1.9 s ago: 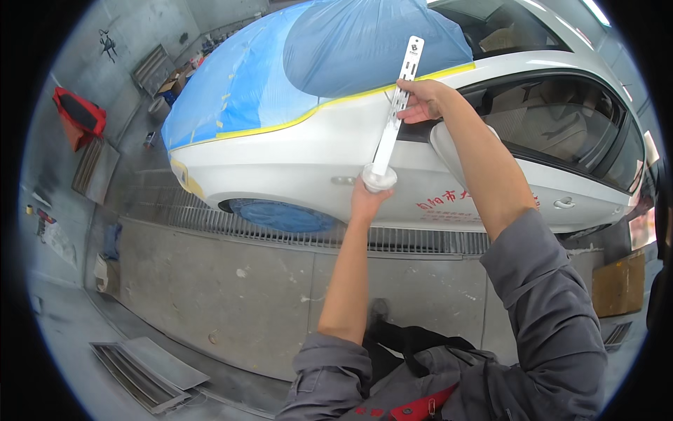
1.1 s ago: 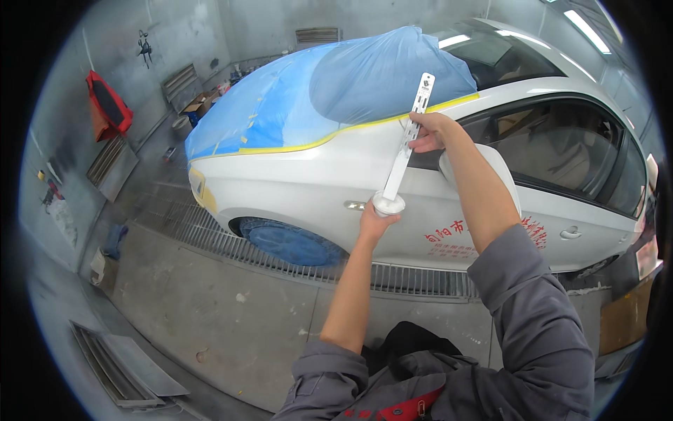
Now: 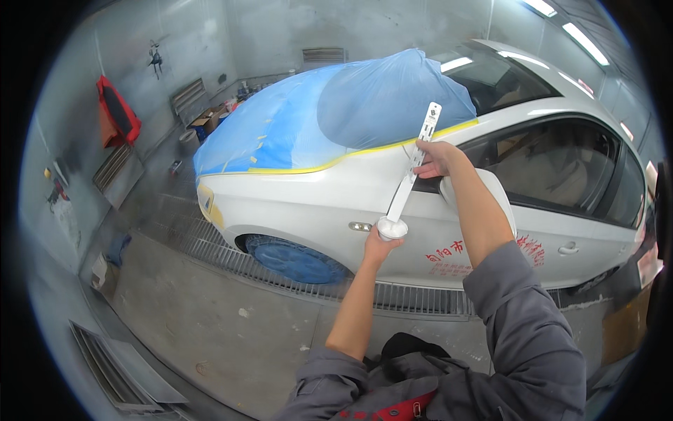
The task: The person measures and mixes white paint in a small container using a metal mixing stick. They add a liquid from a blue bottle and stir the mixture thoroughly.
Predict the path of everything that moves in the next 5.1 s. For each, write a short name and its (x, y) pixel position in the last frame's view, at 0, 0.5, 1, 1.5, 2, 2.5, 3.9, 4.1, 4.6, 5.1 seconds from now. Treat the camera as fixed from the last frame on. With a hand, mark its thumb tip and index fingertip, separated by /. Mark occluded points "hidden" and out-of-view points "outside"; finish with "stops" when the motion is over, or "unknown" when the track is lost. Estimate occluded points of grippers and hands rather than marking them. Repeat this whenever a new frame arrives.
small cup of white paint: (391, 228) (390, 226) (393, 228) (392, 229) (395, 230) (376, 235) (362, 236) (366, 237) (365, 237) (358, 250)
slotted metal mixing stick: (414, 161) (411, 160) (415, 163) (416, 163) (418, 165) (427, 184) (408, 232) (412, 232) (410, 230) (407, 244)
left hand: (402, 241)/(386, 222) (400, 238)/(384, 220) (404, 240)/(388, 223) (402, 239)/(388, 224) (406, 240)/(391, 226) (388, 248)/(372, 230) (368, 251)/(358, 231) (372, 252)/(361, 232) (372, 250)/(361, 232) (367, 264)/(356, 244)
right hand: (416, 142)/(415, 154) (412, 141)/(412, 152) (417, 142)/(416, 153) (417, 143)/(416, 155) (418, 145)/(416, 158) (426, 173)/(421, 184) (439, 227)/(425, 231) (440, 225)/(426, 230) (441, 224)/(426, 227) (432, 237)/(418, 243)

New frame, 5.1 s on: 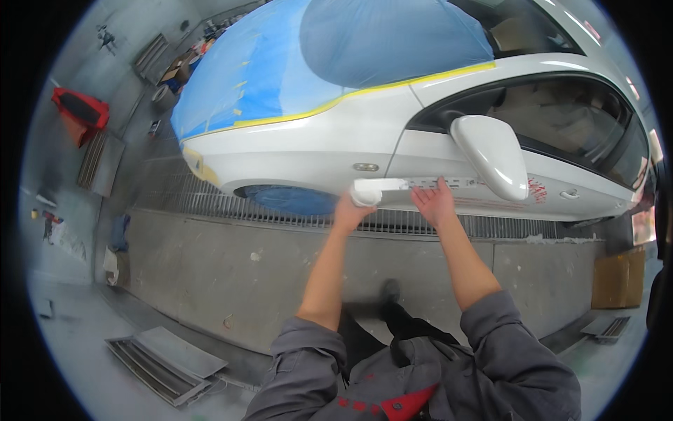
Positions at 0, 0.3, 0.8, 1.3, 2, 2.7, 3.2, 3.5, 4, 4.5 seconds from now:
small cup of white paint: (366, 194) (330, 254) (163, 299) (119, 246) (107, 151) (143, 63) (172, 29) (188, 18) (218, 11) (246, 25)
slotted metal mixing stick: (414, 183) (366, 231) (115, 291) (81, 237) (104, 129) (138, 41) (176, 16) (191, 6) (221, 0) (245, 16)
left hand: (376, 208)/(363, 186) (342, 269)/(329, 247) (179, 305)/(163, 287) (128, 256)/(124, 239) (110, 157)/(112, 150) (143, 68)/(149, 61) (172, 33)/(175, 29) (188, 21)/(190, 19) (219, 13)/(218, 13) (249, 26)/(246, 27)
right hand: (441, 176)/(425, 180) (377, 221)/(370, 228) (143, 290)/(133, 293) (106, 240)/(99, 247) (110, 135)/(112, 134) (141, 47)/(142, 47) (194, 3)/(189, 8) outside (236, 8)/(235, 11) (258, 23)/(259, 25)

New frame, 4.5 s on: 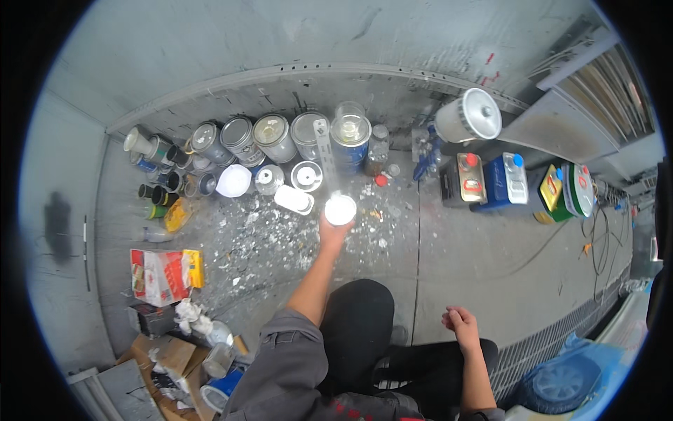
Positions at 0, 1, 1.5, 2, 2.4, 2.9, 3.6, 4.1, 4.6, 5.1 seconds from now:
small cup of white paint: (340, 210) (340, 193) stops
blue spray gun with white cup: (442, 137) (442, 137) (450, 134) (343, 291) (305, 337) (273, 306) (192, 316) (125, 316) (94, 316) (435, 289)
round spray gun cup lid: (482, 113) (482, 113) (495, 97) (294, 341) (261, 410) (238, 411) (217, 411) (219, 402) (220, 397) (235, 380)
left hand: (353, 222)/(331, 204) (339, 237)/(324, 220) (287, 282)/(275, 270) (328, 302)/(318, 267) (291, 371)/(275, 351) (211, 318)/(205, 316) (234, 378)/(227, 377) (233, 371)/(226, 371) (231, 369)/(224, 367) (244, 366)/(230, 357)
right hand: (452, 311)/(446, 309) (431, 198)/(444, 184) (431, 166)/(435, 166) (349, 299)/(354, 298) (317, 334)/(320, 330) (300, 308)/(302, 304) (231, 309)/(227, 301) (135, 298)/(134, 294) (114, 300)/(111, 290) (436, 283)/(443, 284)

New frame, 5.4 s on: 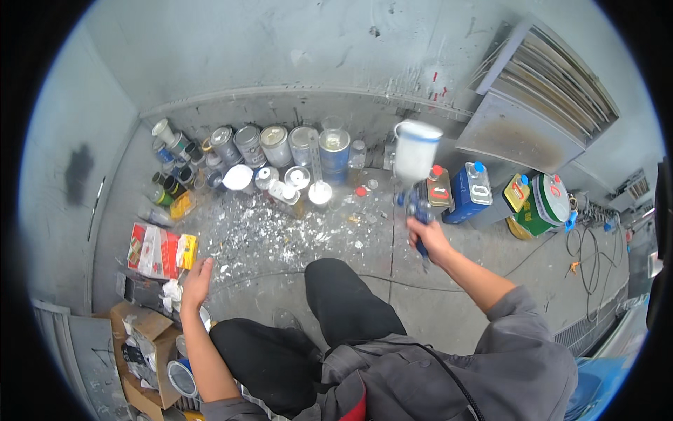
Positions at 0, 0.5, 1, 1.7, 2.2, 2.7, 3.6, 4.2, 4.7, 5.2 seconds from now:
blue spray gun with white cup: (414, 181) (410, 140) (402, 145) stops
round spray gun cup lid: (215, 303) (228, 284) (237, 271) (229, 274) stops
left hand: (208, 262)/(204, 262) (229, 305)/(221, 298) (246, 276)/(237, 261) (165, 258)/(167, 260) (155, 241)/(157, 250) (147, 241)/(147, 244) (150, 245)/(150, 250) (161, 259)/(162, 259) (162, 260)/(162, 262) (155, 253)/(150, 255)
right hand: (405, 223)/(407, 229) (402, 164)/(404, 165) (425, 186)/(412, 169) (435, 224)/(441, 226) (430, 225)/(439, 225) (429, 228)/(436, 226) (403, 235)/(410, 236) (402, 240)/(406, 240) stops

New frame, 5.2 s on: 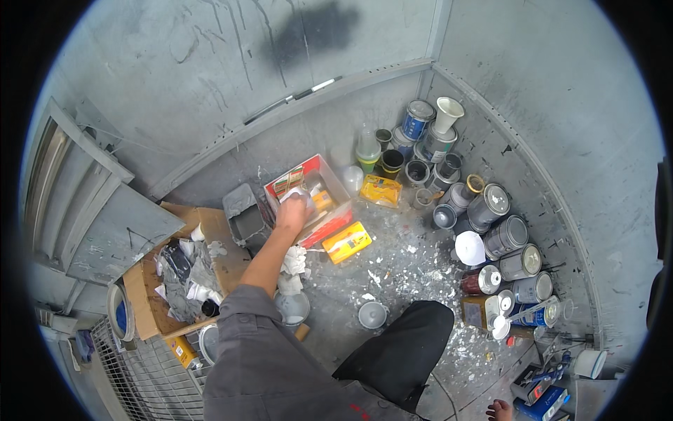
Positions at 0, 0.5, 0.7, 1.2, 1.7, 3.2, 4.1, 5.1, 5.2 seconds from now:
small cup of white paint: (500, 327) (500, 327) (500, 327) (500, 327) (500, 327) (468, 318) (515, 354) (505, 398) (507, 396)
slotted metal mixing stick: (530, 309) (530, 309) (530, 309) hidden hidden (501, 286) (571, 323) (550, 402) (553, 398)
white paper cone strainer: (297, 197) (328, 134) (474, 240) (558, 366) (605, 364) stops
dark rectangular metal can: (528, 383) (528, 383) (528, 383) (528, 383) (528, 383) (528, 383) (507, 405) outside outside
red screw cap: hidden hidden (554, 375) (554, 375) (554, 375) (554, 375) (520, 409) hidden hidden
left hand: (310, 210)/(301, 204) (321, 153)/(316, 157) (445, 259)/(435, 253) (549, 371)/(552, 368) (591, 372)/(602, 368) (479, 338)/(481, 317) (515, 395)/(534, 372) (505, 418)/(524, 403) (506, 418)/(526, 401)
right hand: (494, 402)/(493, 401) (480, 405)/(479, 407) (473, 389)/(476, 383) (478, 391)/(479, 385) (482, 384)/(478, 380) outside/(502, 416) (492, 413)/(510, 413) outside outside

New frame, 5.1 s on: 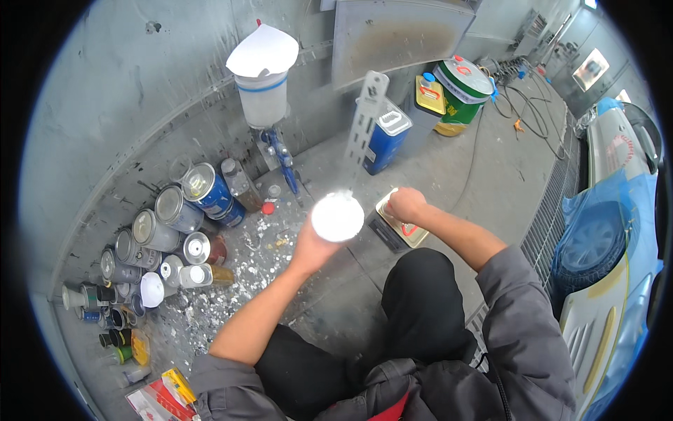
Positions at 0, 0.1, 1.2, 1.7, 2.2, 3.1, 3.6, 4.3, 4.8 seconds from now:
small cup of white paint: (338, 217) (334, 215) (325, 220) (338, 219) (344, 218) (351, 214) (351, 215) (355, 217) hidden
slotted metal mixing stick: (361, 135) (354, 131) (342, 132) (358, 143) (367, 142) (376, 141) (375, 143) (381, 146) hidden
dark rectangular metal can: (397, 224) (398, 222) (393, 220) (396, 219) (426, 222) (430, 228) stops
red screw cap: hidden hidden (407, 228) (411, 218) (426, 210) hidden hidden hidden hidden
left hand: (350, 238)/(331, 202) (350, 236)/(329, 198) (341, 241)/(319, 205) (353, 240)/(331, 205) (358, 241)/(336, 204) (362, 237)/(338, 202) stops
right hand: (390, 210)/(398, 209) (394, 207)/(397, 205) (397, 232)/(411, 209) (403, 233)/(404, 195) (437, 231)/(400, 195) (426, 239)/(392, 210) stops

